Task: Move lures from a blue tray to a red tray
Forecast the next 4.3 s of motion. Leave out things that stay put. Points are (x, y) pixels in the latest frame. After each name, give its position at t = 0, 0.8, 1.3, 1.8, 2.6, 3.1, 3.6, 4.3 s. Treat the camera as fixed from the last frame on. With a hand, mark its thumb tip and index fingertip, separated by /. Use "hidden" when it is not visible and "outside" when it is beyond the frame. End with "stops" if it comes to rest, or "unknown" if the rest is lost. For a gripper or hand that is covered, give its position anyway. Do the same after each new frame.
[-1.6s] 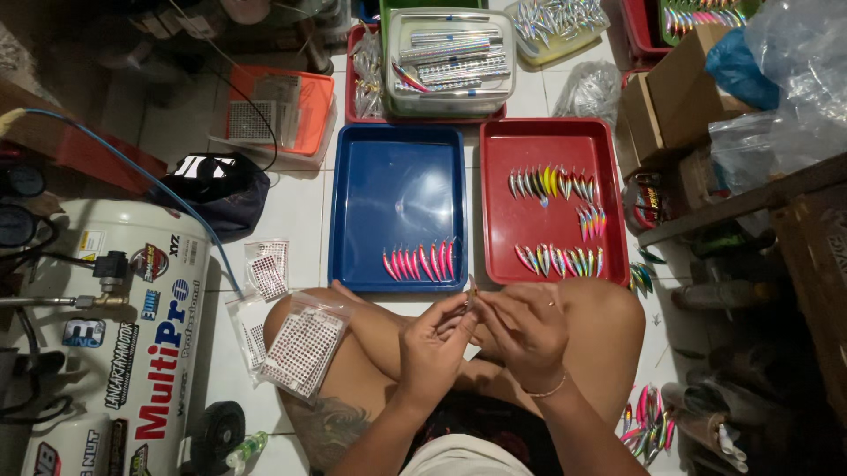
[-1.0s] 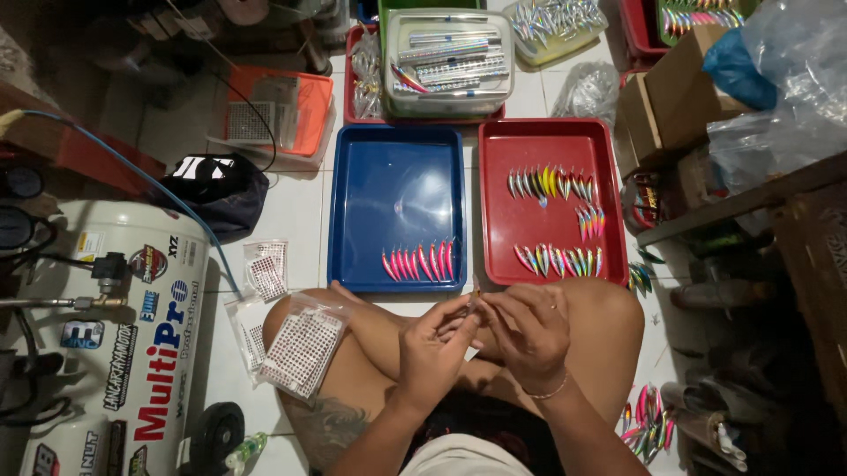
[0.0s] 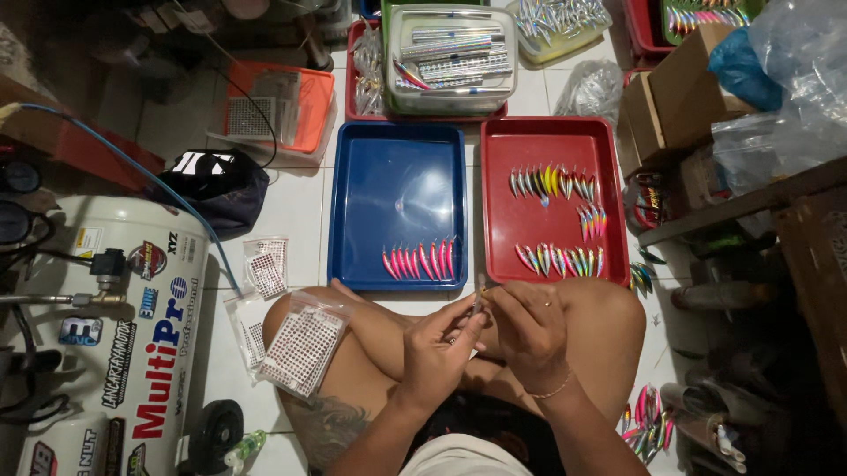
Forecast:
left hand: (482, 319)/(476, 292) (483, 318)/(483, 297) (482, 319)/(480, 293) (481, 317)/(486, 291) (469, 307)/(485, 289) (478, 316)/(486, 294) stops
right hand: (491, 303)/(490, 295) (493, 300)/(500, 296) (489, 313)/(496, 304) (495, 304)/(499, 298) (495, 300)/(501, 296) (484, 303)/(489, 298) (483, 302)/(489, 295) (509, 290)/(506, 287)

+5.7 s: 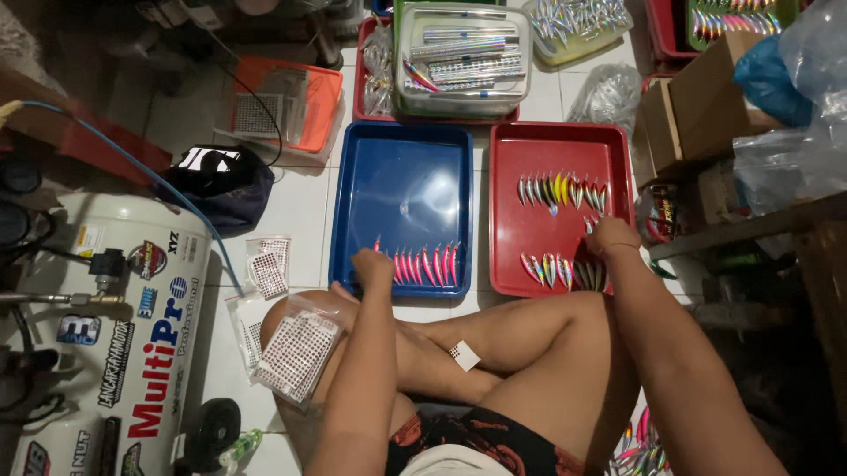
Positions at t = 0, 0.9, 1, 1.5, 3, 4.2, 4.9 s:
pink fishing lure: (377, 254) (382, 265) (381, 266) (375, 272) stops
pink and blue fishing lure: (590, 227) (589, 216) (570, 221) (464, 297) (460, 313) (467, 320) (471, 320)
left hand: (378, 259)/(378, 260) (383, 261)/(376, 261) (402, 246)/(395, 245) (461, 294)/(463, 284) (456, 313)/(463, 302) (473, 332)/(472, 308) (477, 336)/(477, 318)
right hand: (584, 238)/(604, 234) (581, 226)/(591, 222) (562, 229)/(567, 227) (477, 318)/(482, 289) (487, 312)/(495, 298) (476, 319)/(478, 308) (479, 325)/(481, 315)

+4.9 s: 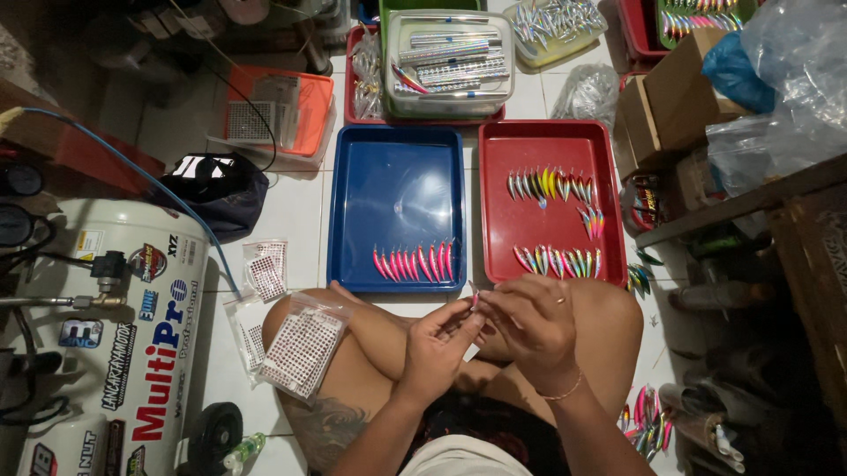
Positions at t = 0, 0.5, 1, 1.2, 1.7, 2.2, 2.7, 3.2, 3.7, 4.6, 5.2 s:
pink and blue fishing lure: (475, 303) (476, 302) (472, 300) (468, 296) (470, 300) (476, 307) (477, 307) (481, 306) (479, 304) (438, 224) (449, 225)
left hand: (480, 320)/(479, 304) (480, 319)/(481, 301) (474, 307)/(484, 291) (477, 310)/(478, 283) (474, 313)/(475, 297) (477, 320)/(484, 295) (478, 320)/(481, 295) (480, 320)/(486, 296) (476, 309)/(492, 290) (440, 228)/(438, 228) (441, 223)/(442, 228)
right hand: (484, 305)/(485, 295) (482, 305)/(486, 292) (508, 303)/(509, 288) (495, 309)/(500, 298) (496, 303)/(501, 301) (484, 304)/(487, 299) (485, 303)/(489, 298) (489, 306)/(494, 294) (506, 291)/(505, 289) (588, 226)/(597, 229) (577, 222)/(602, 222)

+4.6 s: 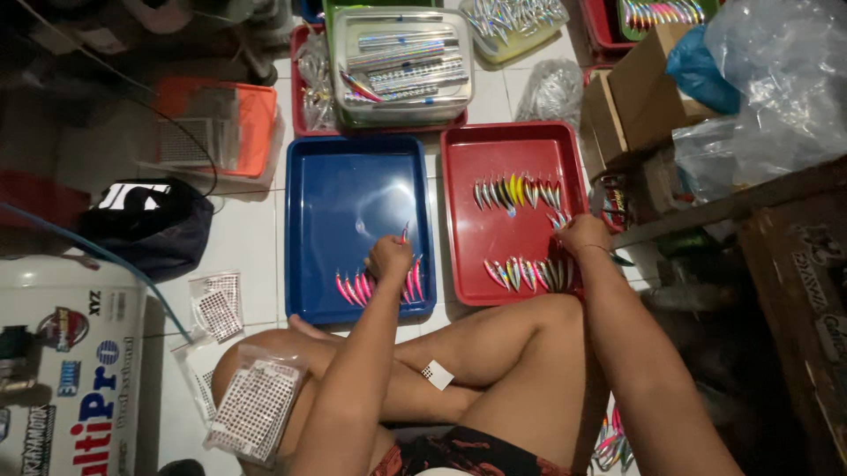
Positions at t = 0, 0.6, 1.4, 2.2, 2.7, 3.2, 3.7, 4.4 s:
pink and blue fishing lure: (404, 238) (414, 242) (402, 266) stops
pink and blue fishing lure: (556, 225) (551, 221) (411, 320) (415, 384) (418, 393) (416, 384) (423, 393) (426, 408)
left hand: (407, 241)/(405, 241) (406, 239)/(408, 243) (416, 312)/(422, 304) (431, 365)/(435, 341) (422, 359)/(432, 339) (431, 366)/(433, 348) (441, 374)/(439, 352) (444, 379)/(440, 359)
right hand: (557, 231)/(566, 232) (546, 229)/(571, 227) (461, 324)/(466, 292) (453, 363)/(463, 335) (450, 364)/(450, 352) (456, 357)/(456, 345) (441, 363)/(443, 351) (427, 404)/(443, 374)

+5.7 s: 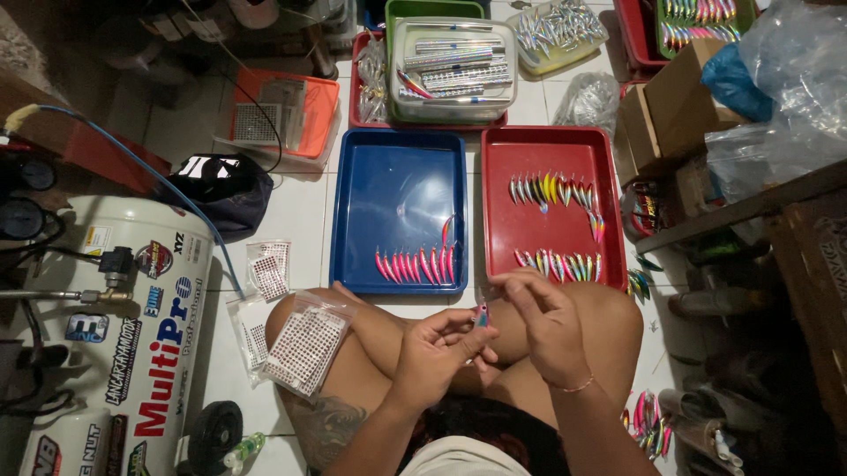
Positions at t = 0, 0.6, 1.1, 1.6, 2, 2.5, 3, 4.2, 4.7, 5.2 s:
pink and blue fishing lure: (482, 320) (487, 327) (477, 325) (475, 316) (485, 325) (477, 331) (482, 330) (477, 327) (465, 306) (464, 303)
left hand: (490, 336)/(484, 324) (487, 338)/(497, 336) (474, 326)/(499, 311) (475, 322)/(496, 313) (485, 334)/(504, 326) (473, 324)/(496, 334) (478, 321)/(498, 334) (471, 318)/(491, 325) (466, 311)/(473, 298) (471, 311)/(477, 300)
right hand: (510, 284)/(492, 282) (501, 288)/(499, 307) (586, 289)/(576, 295) (576, 309)/(584, 297) (508, 297)/(503, 307) (529, 278)/(533, 277) (503, 289)/(498, 296) (551, 263)/(544, 287) (491, 314)/(496, 304) (492, 307)/(495, 308)

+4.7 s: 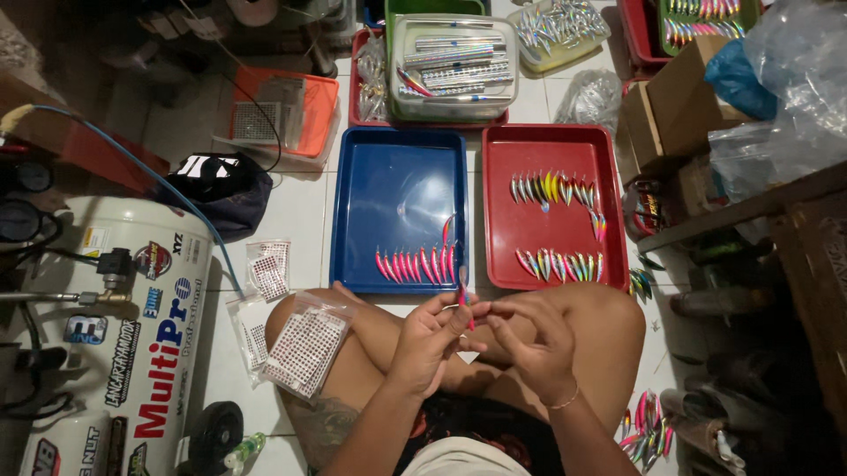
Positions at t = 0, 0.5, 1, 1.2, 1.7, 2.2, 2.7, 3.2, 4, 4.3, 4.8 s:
pink and blue fishing lure: (466, 307) (465, 304) (476, 313) (474, 315) (477, 314) (477, 319) (482, 314) (484, 311) (436, 237) (428, 228) (440, 225)
left hand: (467, 312)/(474, 299) (472, 312)/(478, 300) (479, 326)/(476, 302) (481, 329)/(477, 303) (483, 327)/(481, 301) (483, 331)/(479, 303) (488, 333)/(489, 304) (491, 326)/(481, 298) (440, 237)/(438, 236) (432, 226)/(428, 231) (443, 226)/(434, 230)
right hand: (492, 315)/(497, 305) (494, 308)/(496, 309) (489, 309)/(488, 303) (485, 309)/(486, 304) (485, 310)/(488, 300) (485, 316)/(489, 304) (488, 315)/(497, 304) (503, 300)/(500, 295) (608, 191)/(621, 180) (607, 208)/(614, 213) (584, 222)/(593, 230)

